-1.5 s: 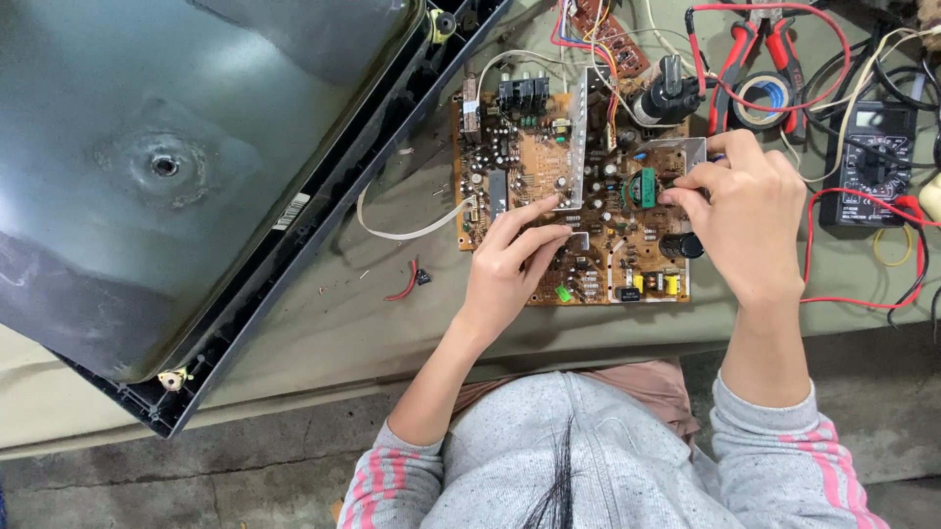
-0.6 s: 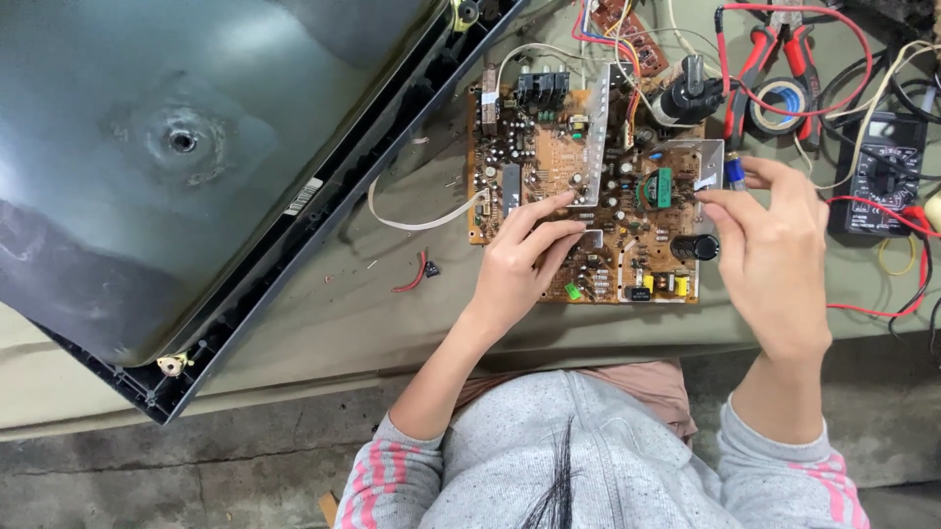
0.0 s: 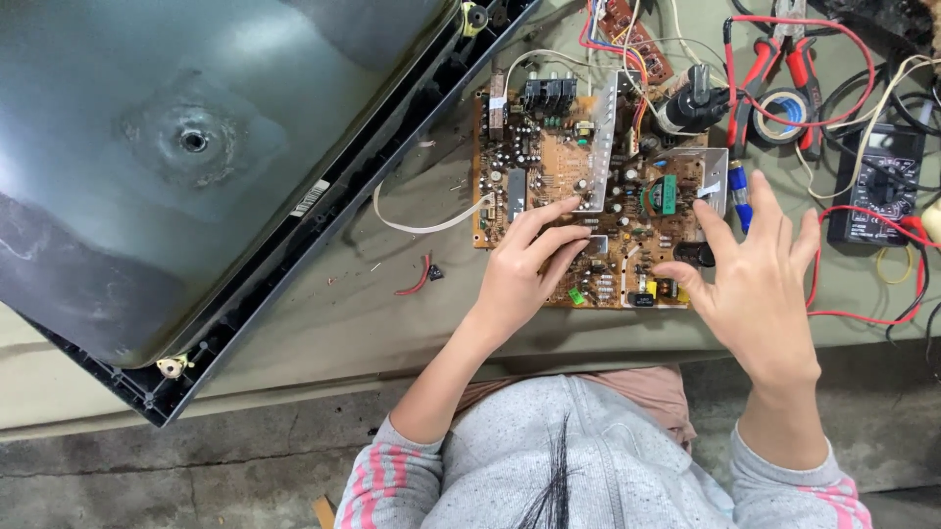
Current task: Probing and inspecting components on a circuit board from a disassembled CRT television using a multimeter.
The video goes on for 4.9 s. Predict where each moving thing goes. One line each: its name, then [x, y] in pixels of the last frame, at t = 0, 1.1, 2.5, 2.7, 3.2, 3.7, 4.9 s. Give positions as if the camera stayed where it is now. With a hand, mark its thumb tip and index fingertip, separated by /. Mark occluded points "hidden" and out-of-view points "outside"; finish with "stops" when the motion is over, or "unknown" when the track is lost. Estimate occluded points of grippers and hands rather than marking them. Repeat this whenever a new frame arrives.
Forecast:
left hand: [578, 242]/[584, 230] [589, 245]/[600, 229] [718, 188]/[724, 180] [701, 189]/[707, 176] [682, 195]/[668, 185] [684, 188]/[673, 184] [684, 180]/[680, 185]
right hand: [659, 269]/[698, 202] [686, 260]/[716, 215] [701, 255]/[784, 178] [701, 252]/[782, 179] stops

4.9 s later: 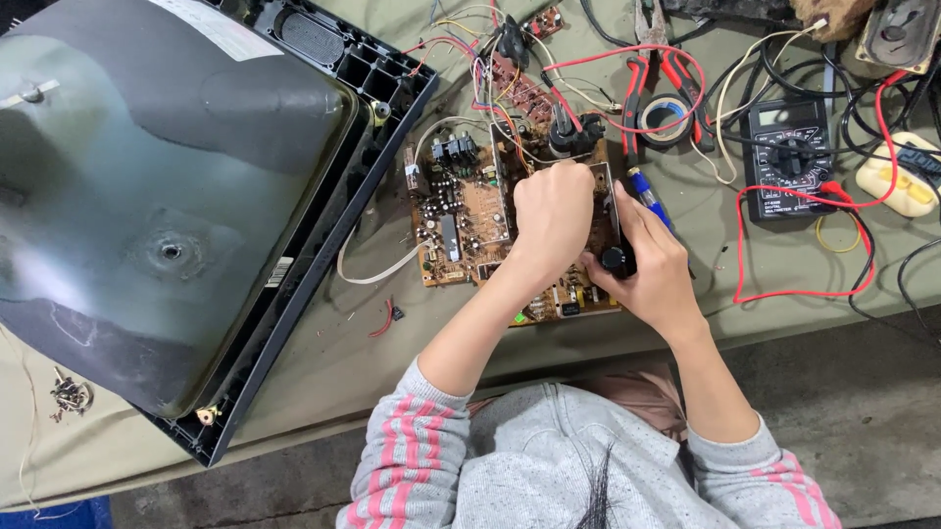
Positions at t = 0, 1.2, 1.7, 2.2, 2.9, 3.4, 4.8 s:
left hand: [576, 195]/[571, 200] [583, 203]/[574, 199] [584, 198]/[576, 200] [583, 213]/[576, 212] [579, 206]/[576, 210] [579, 204]/[577, 208] [593, 210]/[588, 211]

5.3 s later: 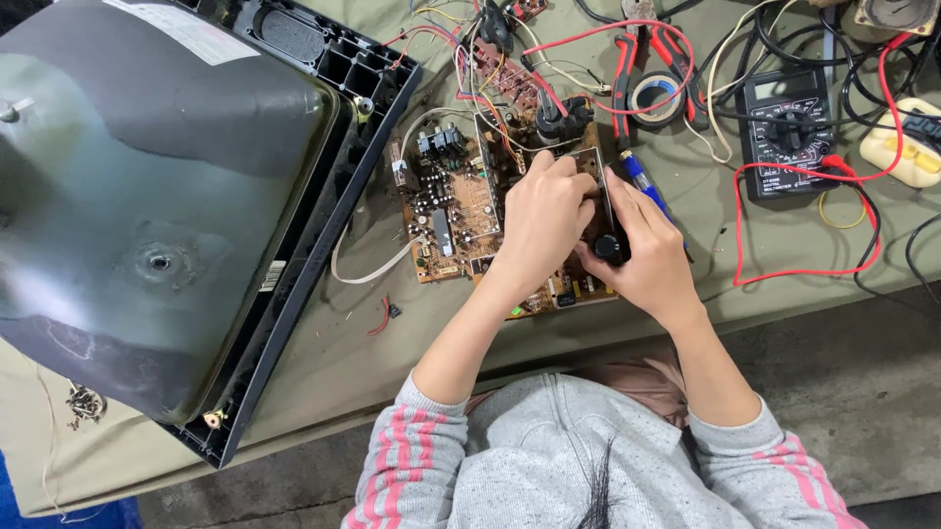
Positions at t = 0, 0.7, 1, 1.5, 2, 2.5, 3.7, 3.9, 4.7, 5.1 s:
left hand: [587, 205]/[586, 196] [558, 211]/[561, 207] [473, 262]/[473, 255] [462, 273]/[461, 260] [456, 273]/[459, 261] [456, 272]/[459, 263] [459, 272]/[463, 263] stops
right hand: [574, 240]/[603, 169] [573, 244]/[599, 172] [600, 226]/[610, 186] [586, 219]/[589, 207] [584, 217]/[585, 205] [581, 212]/[586, 208] [572, 194]/[570, 185] [570, 194]/[571, 184] [575, 184]/[575, 179] [575, 181]/[573, 177]

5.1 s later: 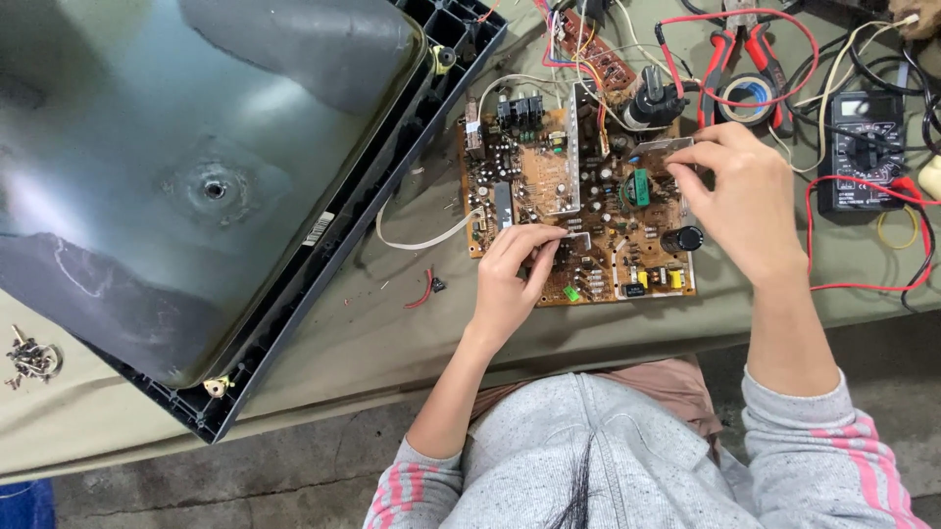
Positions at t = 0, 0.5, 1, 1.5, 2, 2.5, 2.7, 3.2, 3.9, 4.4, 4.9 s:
left hand: [552, 245]/[563, 235] [552, 244]/[563, 234] [555, 244]/[566, 234] [558, 243]/[568, 234] [554, 241]/[564, 234] [549, 244]/[542, 226] [552, 243]/[532, 202] stops
right hand: [676, 166]/[672, 162] [690, 203]/[686, 198] [683, 208]/[673, 199] [661, 198]/[657, 178] [631, 208]/[648, 168] [624, 202]/[644, 179] [623, 203]/[640, 182] [622, 204]/[639, 184] [617, 210]/[623, 169] [607, 201]/[621, 170] [619, 209]/[627, 169]

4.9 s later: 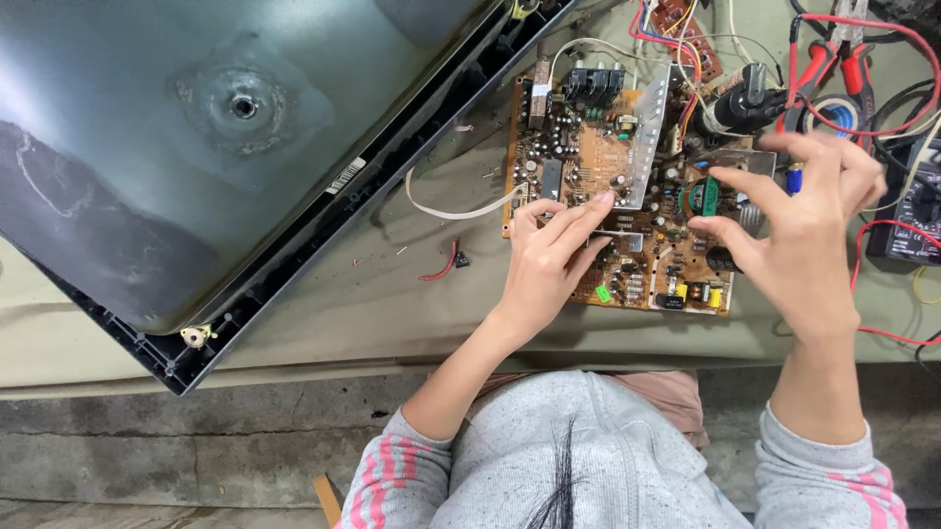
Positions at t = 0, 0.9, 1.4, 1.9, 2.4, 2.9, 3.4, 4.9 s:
left hand: [605, 233]/[608, 197] [608, 236]/[608, 197] [610, 237]/[607, 196] [613, 241]/[613, 195] [614, 242]/[612, 195] [634, 247]/[628, 195] [741, 234]/[764, 174] [732, 222]/[762, 177]
right hand: [693, 216]/[716, 174] [680, 216]/[704, 174] [684, 205]/[705, 173] [703, 199]/[719, 176] [695, 201]/[723, 189] [795, 251]/[834, 219] [764, 243]/[868, 165] [755, 250]/[826, 149]

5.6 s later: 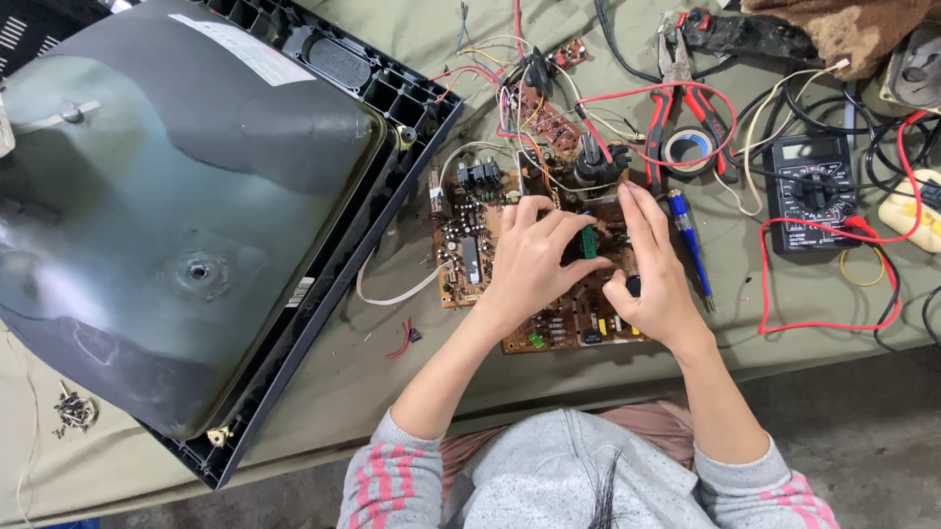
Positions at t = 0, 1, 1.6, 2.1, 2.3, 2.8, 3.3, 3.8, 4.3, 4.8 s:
left hand: [604, 260]/[590, 221] [610, 256]/[597, 217] [613, 256]/[597, 215] [611, 260]/[598, 218] [610, 257]/[597, 216] [520, 286]/[515, 269] [516, 284]/[503, 265] [510, 279]/[496, 264] stops
right hand: [620, 277]/[619, 189] [627, 277]/[627, 188] [627, 277]/[626, 188] [628, 276]/[626, 188] [628, 277]/[625, 189] [599, 266]/[606, 212] [558, 262]/[554, 222] [559, 251]/[551, 229] [561, 255]/[555, 224] [555, 262]/[554, 225]

